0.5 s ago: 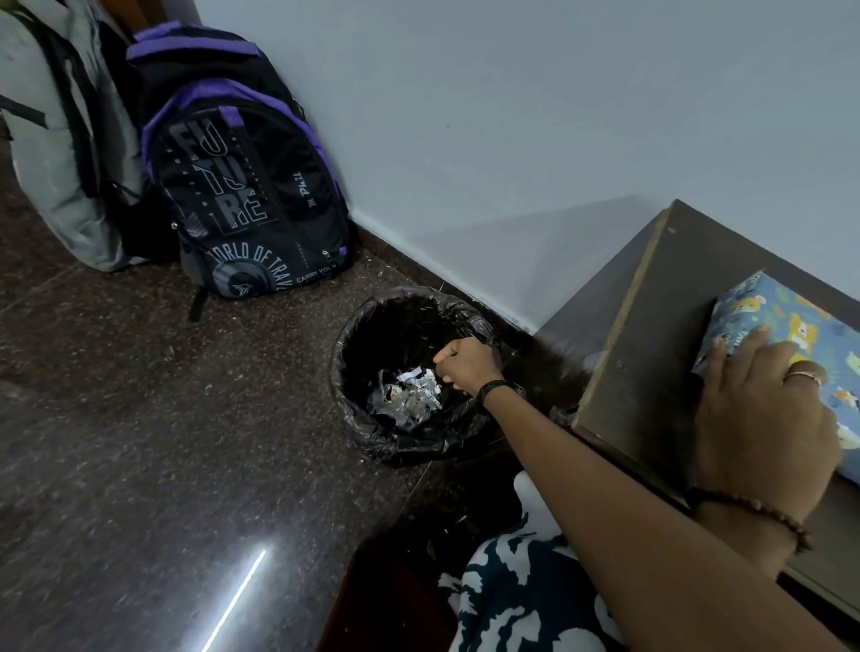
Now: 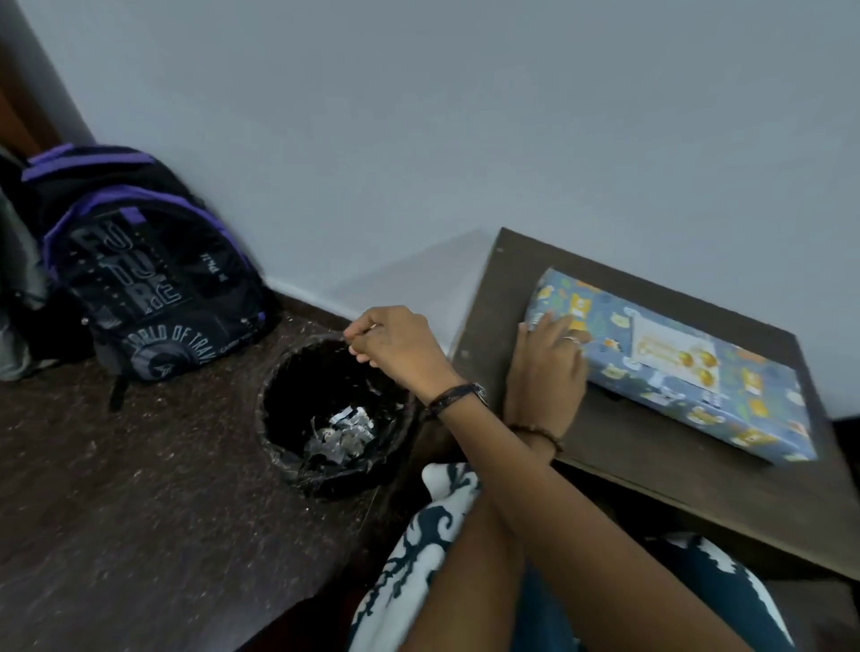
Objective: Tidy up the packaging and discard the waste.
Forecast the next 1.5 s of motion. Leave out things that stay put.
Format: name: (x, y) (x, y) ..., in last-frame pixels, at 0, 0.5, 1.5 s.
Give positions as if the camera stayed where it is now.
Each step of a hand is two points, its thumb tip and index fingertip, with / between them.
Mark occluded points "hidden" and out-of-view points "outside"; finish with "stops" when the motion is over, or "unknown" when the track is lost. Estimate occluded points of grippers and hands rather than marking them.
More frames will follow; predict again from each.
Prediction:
gift box wrapped in blue patterned paper: (672, 363) (672, 363) (645, 354)
right hand: (360, 341)/(346, 342) (675, 372)/(670, 364) (769, 364)/(788, 376)

